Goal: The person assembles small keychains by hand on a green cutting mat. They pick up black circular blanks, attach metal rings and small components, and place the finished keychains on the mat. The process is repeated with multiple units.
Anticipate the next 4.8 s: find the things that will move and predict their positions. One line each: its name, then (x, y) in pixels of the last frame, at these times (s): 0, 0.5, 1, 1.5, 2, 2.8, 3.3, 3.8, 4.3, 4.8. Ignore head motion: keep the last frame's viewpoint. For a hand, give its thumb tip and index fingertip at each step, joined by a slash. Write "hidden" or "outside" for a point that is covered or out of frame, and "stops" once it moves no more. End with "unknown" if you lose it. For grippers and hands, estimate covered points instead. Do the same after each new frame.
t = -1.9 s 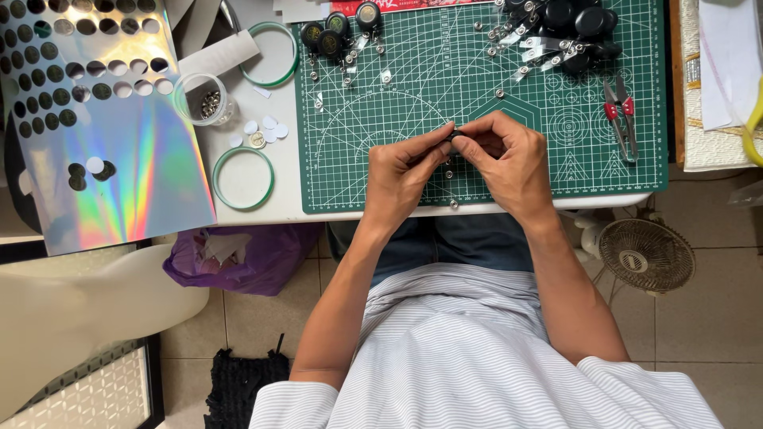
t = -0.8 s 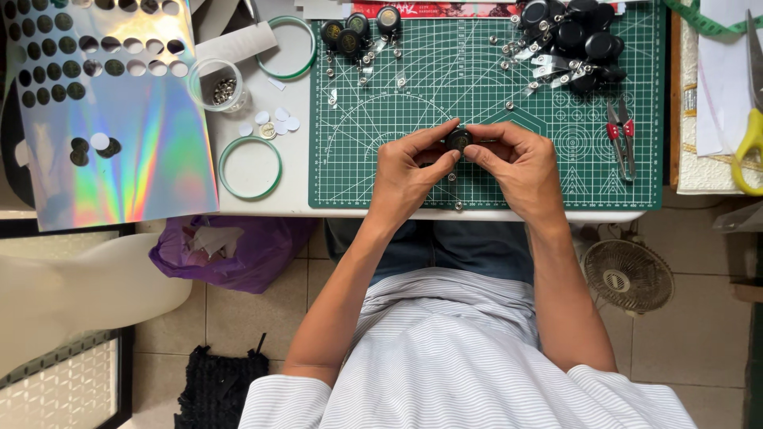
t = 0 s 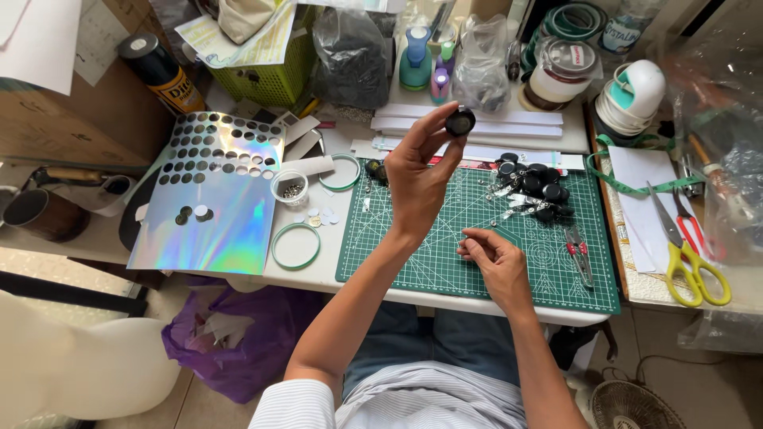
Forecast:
black badge reel with gold-patterned sticker: (460, 120) (447, 116) (446, 131) (432, 184) (430, 212) (457, 254) (464, 251) (362, 169) (371, 161) (367, 158)
left hand: (462, 143)/(453, 105) (451, 137)/(437, 102) (450, 152)/(438, 118) (415, 191)/(449, 182) (432, 226)/(420, 201) (449, 258)/(452, 243) (458, 252)/(461, 239) (358, 161)/(360, 148) (364, 148)/(364, 141) (413, 216)/(421, 211)
right hand: (468, 240)/(463, 230) (463, 244)/(458, 234) (467, 252)/(461, 242) (459, 255)/(455, 246) (456, 254)/(452, 245) (463, 258)/(462, 250) (467, 251)/(468, 243) (457, 250)/(456, 240) (456, 251)/(452, 242) (445, 268)/(449, 270)

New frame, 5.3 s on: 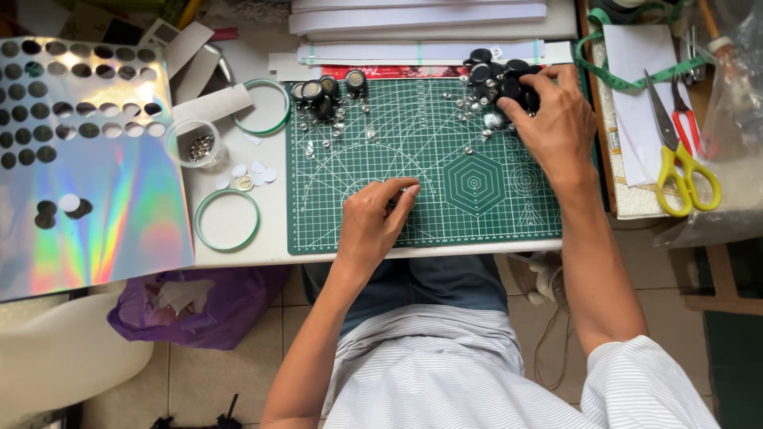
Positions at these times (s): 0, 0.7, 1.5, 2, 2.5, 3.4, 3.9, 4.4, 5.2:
plain black badge reel: (528, 99) (517, 158) (447, 247) (431, 222) (429, 225) (429, 230) (427, 223) (431, 224) (434, 227)
left hand: (416, 189)/(415, 179) (419, 165)/(428, 152) (437, 270)/(432, 248) (424, 265)/(418, 236) (430, 279)/(419, 240) (417, 242)/(419, 209) (420, 237)/(419, 209) (421, 234)/(423, 210) (424, 236)/(425, 209)
right hand: (502, 104)/(525, 82) (533, 172)/(503, 146) (459, 257)/(451, 230) (443, 222)/(433, 203) (437, 239)/(434, 212) (441, 247)/(442, 220) (436, 235)/(437, 214) (441, 238)/(442, 214) (446, 245)/(445, 218)

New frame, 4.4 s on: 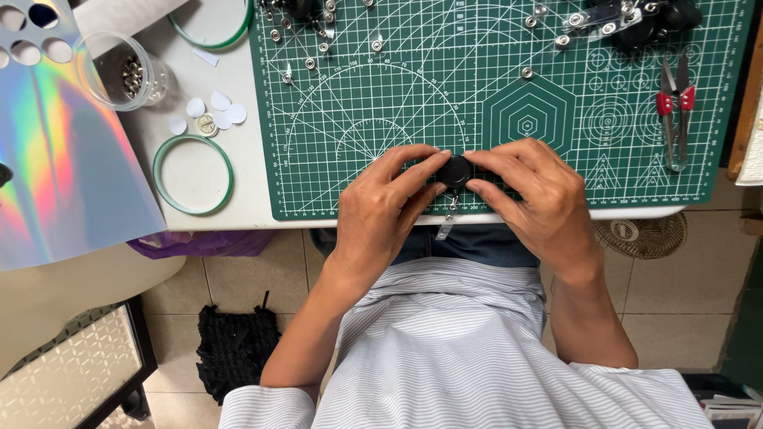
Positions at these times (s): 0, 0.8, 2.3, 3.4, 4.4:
left hand: (441, 184)/(446, 153) (444, 188)/(448, 152) (446, 188)/(447, 158) (445, 186)/(450, 155) (418, 192)/(412, 164)
right hand: (468, 185)/(472, 154) (473, 193)/(475, 159) (475, 192)/(476, 159) (476, 192)/(477, 159) (526, 163)/(528, 147)

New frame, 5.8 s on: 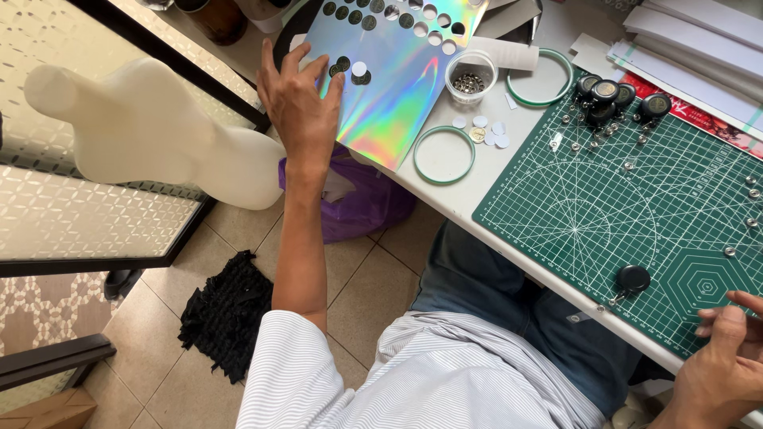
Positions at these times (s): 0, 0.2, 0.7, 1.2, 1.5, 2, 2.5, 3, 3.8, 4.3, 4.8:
small dark round sticker: (335, 72) (334, 71) (330, 58) (622, 297) (629, 322) (624, 321) (614, 320) (626, 320) stops
left hand: (340, 77)/(329, 64) (338, 78)/(328, 69) (336, 57)/(333, 48) (613, 296)/(618, 287) (626, 326)/(628, 311) (615, 313)/(624, 305) (616, 310)/(623, 290) (622, 322)/(628, 313) (628, 334)/(642, 309) (624, 333)/(635, 321) (628, 333)/(639, 322)
right hand: (728, 327)/(721, 310) (726, 327)/(720, 309) (725, 318)/(720, 307) (679, 344)/(684, 339) (635, 339)/(649, 325) (635, 335)/(659, 316) (619, 335)/(626, 317) (626, 333)/(635, 318) (632, 336)/(628, 325) stops

